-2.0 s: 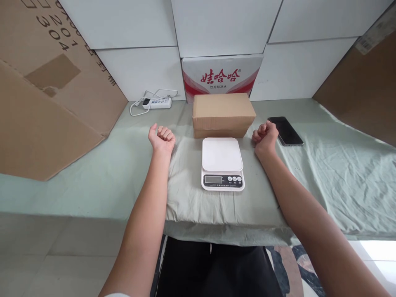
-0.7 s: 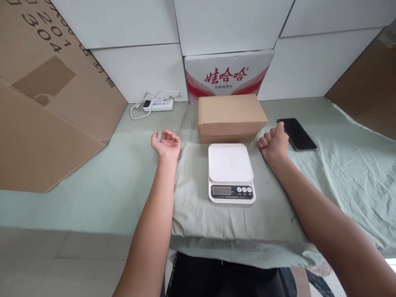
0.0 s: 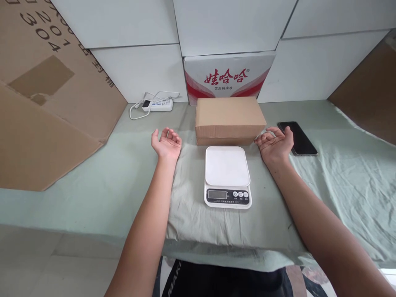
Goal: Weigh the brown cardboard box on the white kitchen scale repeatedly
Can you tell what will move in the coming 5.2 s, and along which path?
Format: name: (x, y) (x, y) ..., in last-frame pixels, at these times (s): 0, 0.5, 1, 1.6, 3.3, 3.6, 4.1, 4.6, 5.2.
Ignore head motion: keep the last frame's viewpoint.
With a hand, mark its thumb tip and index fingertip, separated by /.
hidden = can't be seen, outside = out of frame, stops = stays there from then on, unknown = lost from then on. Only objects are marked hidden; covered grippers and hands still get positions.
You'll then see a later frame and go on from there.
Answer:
small brown cardboard box: (230, 120) (230, 120) (230, 120) (230, 119) (240, 100) (230, 115) (230, 118) (229, 118) (241, 142)
left hand: (156, 130)/(165, 130) (158, 125)/(168, 129) (159, 126)/(170, 129) (197, 127)/(198, 123) (190, 125)/(205, 115) (196, 125)/(203, 116) (191, 123)/(194, 114) (194, 125)/(203, 116) (184, 182)/(198, 150)
right hand: (289, 121)/(272, 132) (263, 130)/(273, 134) (257, 136)/(271, 134) (257, 131)/(256, 115) (278, 128)/(283, 92) (254, 132)/(264, 107) (257, 129)/(265, 108) unknown

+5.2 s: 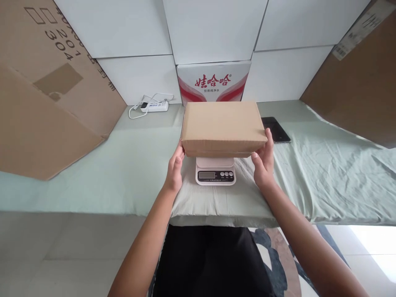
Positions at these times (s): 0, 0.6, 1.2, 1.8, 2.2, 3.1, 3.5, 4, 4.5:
small brown cardboard box: (223, 129) (223, 133) (217, 111) (217, 115) (216, 115) (220, 105) (225, 127) (224, 134) (224, 134)
left hand: (176, 156)/(189, 137) (177, 156)/(190, 139) (185, 117)/(194, 114) (186, 119)/(194, 116) (177, 117)/(184, 115) (185, 121)/(191, 112) (182, 151)/(190, 135) (181, 156)/(189, 141) (181, 156)/(189, 141)
right hand: (250, 157)/(266, 130) (255, 153)/(262, 128) (240, 118)/(243, 100) (238, 121)/(242, 107) (240, 121)/(247, 107) (242, 124)/(251, 101) (253, 149)/(264, 123) (254, 151)/(262, 129) (259, 149)/(262, 127)

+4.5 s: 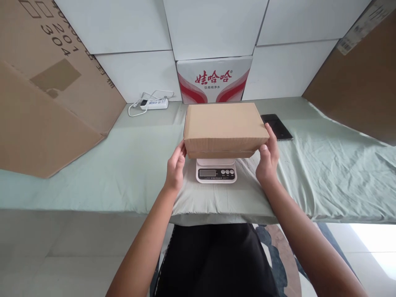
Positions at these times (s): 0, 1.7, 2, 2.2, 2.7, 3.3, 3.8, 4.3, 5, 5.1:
small brown cardboard box: (225, 130) (217, 110) (218, 111) (218, 110) (218, 106) (225, 126) (224, 130) (224, 122) (220, 111) (220, 111)
left hand: (181, 153)/(189, 138) (185, 115)/(191, 114) (181, 117)/(188, 114) (189, 117)/(196, 115) (189, 117)/(194, 112) (185, 143)/(191, 134) (185, 148)/(189, 136) (180, 140)/(187, 128) (190, 116)/(195, 118) (190, 116)/(195, 118)
right hand: (260, 146)/(264, 123) (240, 115)/(244, 102) (241, 116)/(245, 102) (237, 117)/(241, 104) (237, 117)/(242, 101) (249, 146)/(262, 121) (252, 144)/(259, 124) (256, 137)/(264, 114) (239, 117)/(246, 104) (239, 117)/(245, 105)

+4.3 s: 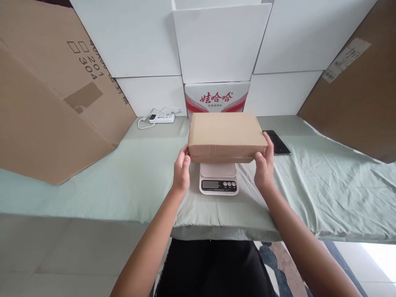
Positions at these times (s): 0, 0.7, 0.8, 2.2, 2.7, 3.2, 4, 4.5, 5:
small brown cardboard box: (226, 137) (222, 127) stops
left hand: (187, 152)/(193, 142) (195, 130)/(199, 132) stops
right hand: (255, 152)/(262, 132) (240, 132)/(245, 121) stops

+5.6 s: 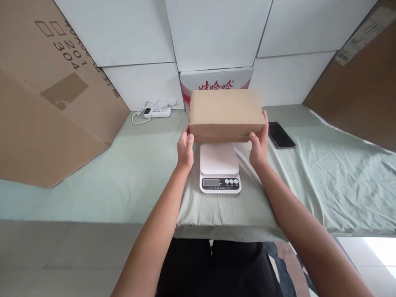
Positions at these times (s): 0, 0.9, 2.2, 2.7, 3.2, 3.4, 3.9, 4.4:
small brown cardboard box: (226, 116) (228, 141) (221, 120) stops
left hand: (191, 133)/(194, 122) (184, 160)/(185, 143) (191, 125)/(195, 125) stops
right hand: (248, 136)/(261, 111) (263, 156)/(271, 132) (243, 125)/(246, 111) (242, 125)/(245, 111) (241, 125)/(245, 112) (241, 126)/(245, 112) (240, 127)/(246, 113) (241, 128)/(247, 115)

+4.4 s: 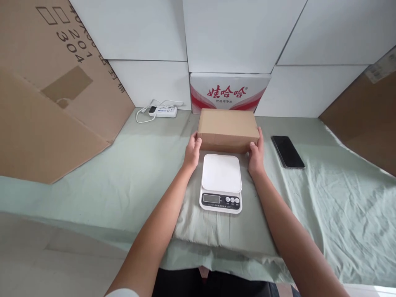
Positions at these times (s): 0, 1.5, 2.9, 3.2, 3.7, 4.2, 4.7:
small brown cardboard box: (228, 130) (233, 160) (226, 131) (226, 132) (226, 132) (231, 152) (232, 159)
left hand: (200, 135)/(201, 131) (191, 184)/(196, 164) (197, 136)/(199, 133) (192, 135)/(193, 130) (197, 136)/(202, 132) (185, 173)/(195, 155) (185, 182)/(192, 159)
right hand: (248, 143)/(256, 127) (262, 184)/(274, 158) (249, 142)/(254, 125) unknown

